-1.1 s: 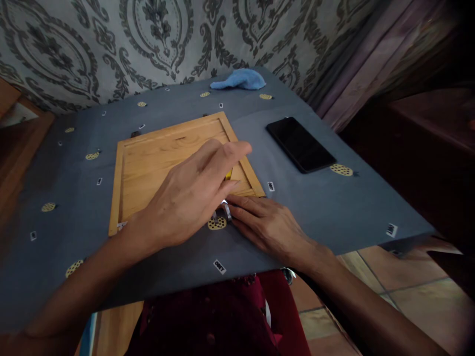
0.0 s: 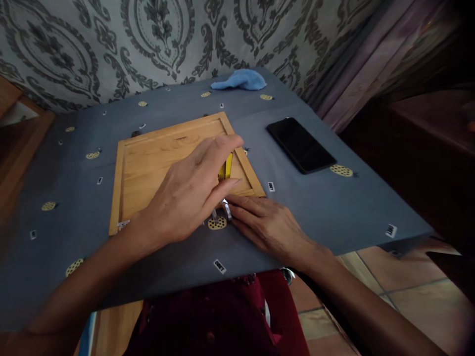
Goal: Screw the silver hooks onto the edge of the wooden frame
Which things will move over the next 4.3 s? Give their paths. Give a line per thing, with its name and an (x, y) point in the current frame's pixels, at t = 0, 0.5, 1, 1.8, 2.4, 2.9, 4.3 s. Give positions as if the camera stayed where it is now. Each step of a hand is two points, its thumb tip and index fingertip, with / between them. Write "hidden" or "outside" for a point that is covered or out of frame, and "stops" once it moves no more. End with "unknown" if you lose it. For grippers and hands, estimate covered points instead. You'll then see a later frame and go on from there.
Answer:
yellow and black screwdriver: (226, 171) (220, 166) (227, 170) (236, 187) (233, 184) (231, 177) (224, 171)
left hand: (231, 176)/(249, 148) (217, 172)/(248, 137) (219, 178)/(251, 148) (233, 188)/(259, 171) (243, 189)/(252, 164) (238, 183)/(252, 159) (222, 175)/(249, 151)

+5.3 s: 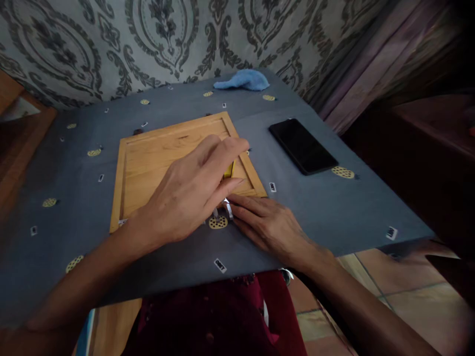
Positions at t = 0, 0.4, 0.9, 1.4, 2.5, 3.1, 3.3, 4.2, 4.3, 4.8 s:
left hand: (235, 174)/(250, 152) (232, 176)/(253, 149) (225, 174)/(252, 153) (224, 177)/(253, 150) (227, 175)/(257, 141) (238, 177)/(259, 154) (230, 171)/(257, 150) (225, 171)/(247, 143) (226, 173)/(249, 146) (230, 174)/(255, 148)

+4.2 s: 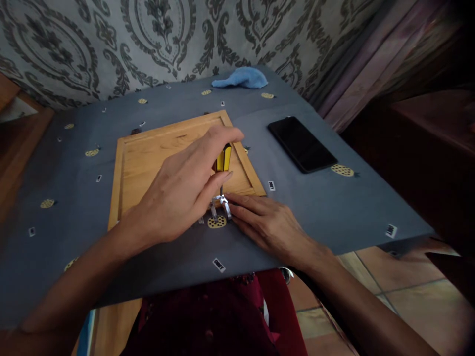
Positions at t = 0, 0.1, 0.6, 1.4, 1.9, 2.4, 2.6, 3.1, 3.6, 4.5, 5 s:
yellow and black screwdriver: (223, 166) (225, 167) (227, 169) (236, 176) (227, 167) (227, 169) (226, 168) (227, 169) (229, 172) (225, 166) (226, 166)
left hand: (222, 170)/(244, 141) (224, 172)/(245, 144) (227, 173)/(252, 146) (227, 179)/(261, 161) (225, 171)/(251, 149) (230, 171)/(252, 151) (219, 170)/(250, 148) (220, 173)/(249, 150) (234, 173)/(247, 153) (221, 170)/(246, 140) (221, 173)/(243, 144)

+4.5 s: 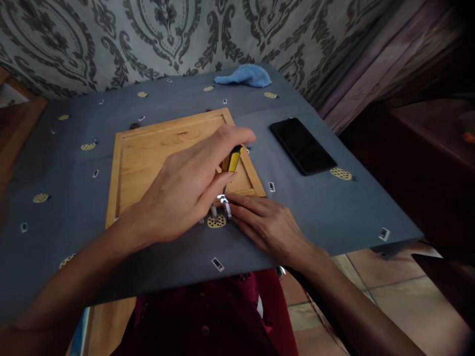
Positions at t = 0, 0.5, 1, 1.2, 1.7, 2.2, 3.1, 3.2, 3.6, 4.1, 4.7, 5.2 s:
yellow and black screwdriver: (231, 167) (231, 167) (237, 175) (233, 172) (232, 171) (226, 165) (227, 158) (228, 160) (233, 167) (239, 176) (227, 177) (223, 171)
left hand: (226, 171)/(254, 142) (225, 174)/(250, 145) (242, 178)/(260, 158) (230, 174)/(255, 153) (231, 174)/(258, 154) (222, 169)/(246, 142) (249, 151)/(257, 167) (256, 143)/(260, 168) (346, 114)/(258, 181) (283, 137)/(252, 162) (242, 174)/(243, 174) (239, 179)/(238, 177)

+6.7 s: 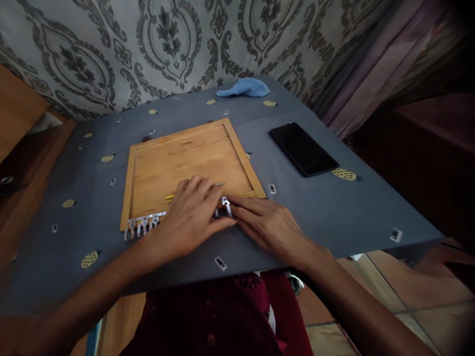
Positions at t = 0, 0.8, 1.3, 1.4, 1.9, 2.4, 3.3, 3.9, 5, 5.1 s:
yellow and black screwdriver: (174, 196) (174, 196) (174, 196) (174, 196) (174, 196) (193, 192) (198, 172) (205, 176) (225, 167) (227, 167)
left hand: (232, 219)/(223, 196) (232, 217)/(222, 202) (232, 218)/(222, 203) (232, 218)/(222, 203) (235, 220)/(226, 199) (178, 195)/(173, 191) (190, 161)/(196, 155) (199, 166)/(206, 159) (236, 166)/(232, 149) (235, 165)/(239, 151)

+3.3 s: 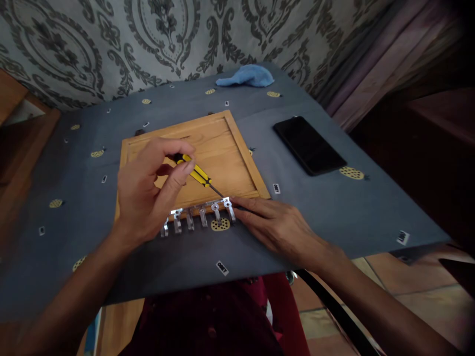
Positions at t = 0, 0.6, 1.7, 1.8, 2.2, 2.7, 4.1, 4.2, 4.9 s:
yellow and black screwdriver: (200, 176) (208, 180) (232, 171) (235, 172) (235, 172) (234, 174) (229, 170) (231, 170) (227, 175)
left hand: (190, 162)/(197, 155) (201, 169)/(209, 160) (245, 168)/(242, 150) (243, 168)/(251, 153) (246, 172)/(254, 159) (245, 173)/(257, 158) (243, 171)/(257, 155) (244, 170)/(260, 157) (232, 169)/(259, 160)

